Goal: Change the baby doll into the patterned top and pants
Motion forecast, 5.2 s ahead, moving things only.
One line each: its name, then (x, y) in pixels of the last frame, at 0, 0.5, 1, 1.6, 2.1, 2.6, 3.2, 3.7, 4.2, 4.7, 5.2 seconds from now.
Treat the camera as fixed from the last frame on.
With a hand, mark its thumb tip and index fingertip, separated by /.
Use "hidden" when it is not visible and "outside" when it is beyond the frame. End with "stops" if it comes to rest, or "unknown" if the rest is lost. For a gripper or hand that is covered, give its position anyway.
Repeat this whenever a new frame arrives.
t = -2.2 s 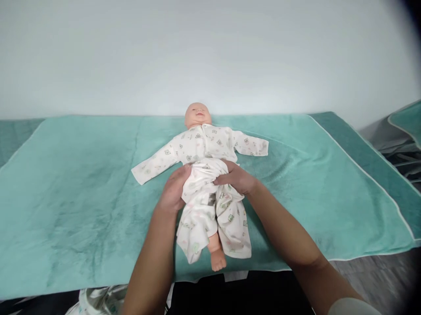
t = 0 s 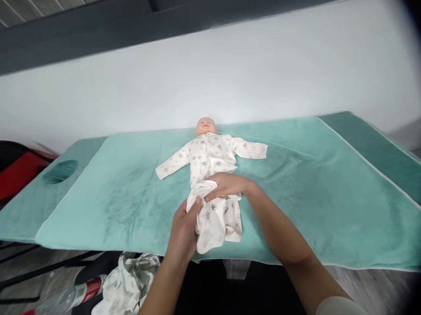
patterned baby top: (210, 155) (210, 155) (210, 155) (210, 155) (205, 160) (204, 166) (207, 162) stops
patterned baby pants: (214, 216) (215, 239) (211, 239) (201, 225) (206, 223) (206, 223) (203, 230) (209, 222) (210, 225) (209, 225) (216, 220)
left hand: (201, 199)/(203, 190) (199, 247)/(196, 235) (196, 244)/(195, 237) (180, 186)/(179, 193) (199, 177)/(195, 178) (161, 181)/(159, 178) (184, 194)/(181, 196) (191, 179)/(192, 180) (189, 180)/(189, 178) (185, 178)/(185, 177) (193, 176)/(190, 176)
right hand: (205, 204)/(203, 196) (207, 222)/(207, 212) (204, 222)/(203, 215) (204, 192)/(205, 190) (213, 171)/(217, 168) (256, 178)/(260, 173) (200, 215)/(211, 209) (218, 194)/(234, 192) (217, 198)/(228, 198) (211, 189)/(223, 183) (225, 171)/(229, 171)

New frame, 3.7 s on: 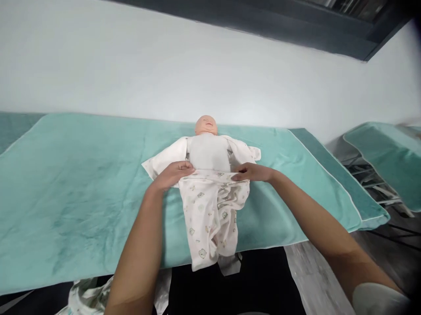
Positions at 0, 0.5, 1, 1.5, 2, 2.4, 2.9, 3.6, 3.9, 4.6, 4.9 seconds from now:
baby doll: (209, 162) (209, 162) (209, 162) (209, 162) (209, 162) (209, 162) (209, 162) (218, 151) (218, 152) stops
patterned baby pants: (212, 214) (216, 216) (218, 214) (219, 211) (217, 206) (216, 204) (212, 198) (218, 204) (222, 204) (226, 198) (225, 199)
left hand: (198, 169)/(195, 171) (198, 169)/(195, 168) (195, 167)/(192, 167) (198, 166)/(195, 167) (200, 162)/(199, 163) (200, 162)/(194, 163) (201, 145)/(196, 149) (199, 168)/(202, 165) (204, 167)/(203, 166) (206, 159)/(204, 160) (208, 156)/(203, 157)
right hand: (232, 182)/(243, 180) (231, 185)/(239, 185) (234, 175)/(240, 171) (232, 161)/(233, 162) (226, 146)/(230, 150) (226, 146)/(224, 145) (228, 144)/(231, 148) (238, 159)/(236, 163) (239, 160)/(235, 164) (239, 154)/(246, 156) (237, 154)/(240, 150)

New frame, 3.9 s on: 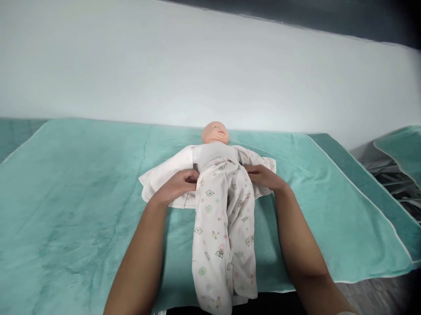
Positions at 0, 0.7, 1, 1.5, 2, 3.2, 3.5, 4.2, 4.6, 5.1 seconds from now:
baby doll: (218, 166) (221, 163) (221, 164) (222, 163) (222, 163) (230, 163) stops
patterned baby pants: (224, 227) (230, 220) (229, 221) (228, 225) (228, 219) (232, 209) (229, 208) stops
left hand: (202, 187)/(200, 184) (203, 176)/(201, 176) (206, 172)/(200, 172) (203, 168)/(206, 166) (207, 153)/(203, 154) (217, 175)/(216, 166) (215, 164)/(208, 165) (216, 175)/(216, 167) (217, 169)/(213, 161) (213, 165)/(210, 161)
right hand: (244, 176)/(239, 180) (243, 168)/(251, 169) (241, 168)/(243, 163) (245, 167)/(244, 164) (242, 152)/(240, 157) (249, 169)/(248, 166) (246, 163)/(246, 162) (249, 168)/(248, 166) (251, 165)/(250, 163) (252, 163)/(252, 163)

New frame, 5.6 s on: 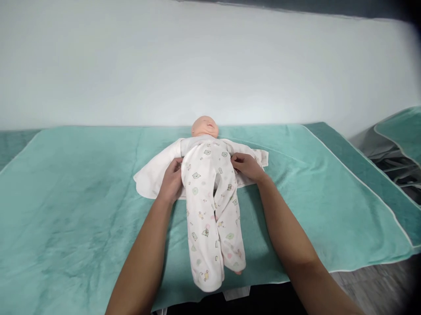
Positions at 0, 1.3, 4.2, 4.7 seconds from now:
baby doll: (207, 160) (209, 159) (199, 188) (199, 188)
patterned baby pants: (211, 208) (214, 205) (210, 219) (209, 234)
left hand: (191, 166)/(188, 164) (192, 165)/(189, 161) (191, 204)/(189, 197) (180, 244)/(181, 233)
right hand: (229, 162)/(233, 166) (230, 158)/(231, 157) (234, 205)/(231, 205) (233, 285)/(239, 282)

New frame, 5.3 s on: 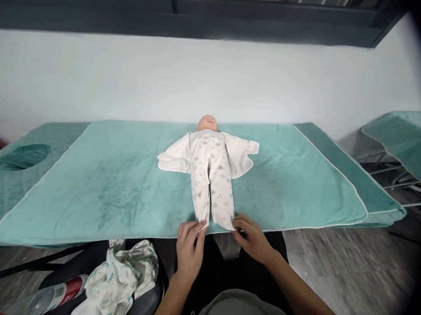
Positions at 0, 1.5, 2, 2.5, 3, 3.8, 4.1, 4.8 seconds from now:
patterned baby top: (208, 150) (208, 150) (201, 157) (199, 154) (198, 160) (197, 167) stops
patterned baby pants: (211, 179) (204, 187) (199, 206) stops
left hand: (203, 231)/(207, 225) (189, 189)/(190, 193) (163, 167)/(157, 169) (206, 172)/(207, 177) (185, 141)/(187, 144) (191, 128)/(191, 130) stops
right hand: (233, 229)/(232, 231) (219, 180)/(216, 183) (238, 161)/(241, 161) (209, 164)/(210, 165) (206, 158)/(208, 166) (200, 131)/(199, 135) (198, 131)/(197, 134) (196, 133)/(194, 133)

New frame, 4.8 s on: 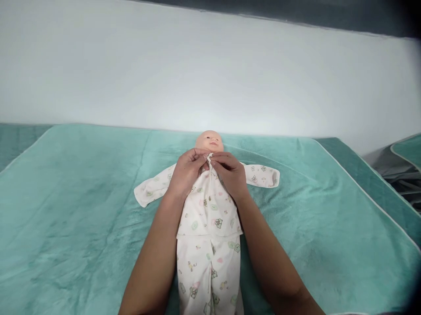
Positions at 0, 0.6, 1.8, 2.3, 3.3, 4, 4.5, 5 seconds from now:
left hand: (210, 155)/(210, 157) (209, 156)/(208, 149) (205, 166)/(204, 168) (213, 174)/(209, 174) (213, 162)/(208, 172) (213, 165)/(211, 163) (210, 170)/(208, 162) (210, 166)/(209, 162)
right hand: (214, 162)/(210, 161) (210, 167)/(214, 159) (205, 182)/(213, 179) (218, 174)/(215, 176) (214, 175)/(214, 168) (215, 174)/(216, 167) (213, 174)/(216, 166) (220, 164)/(222, 162)

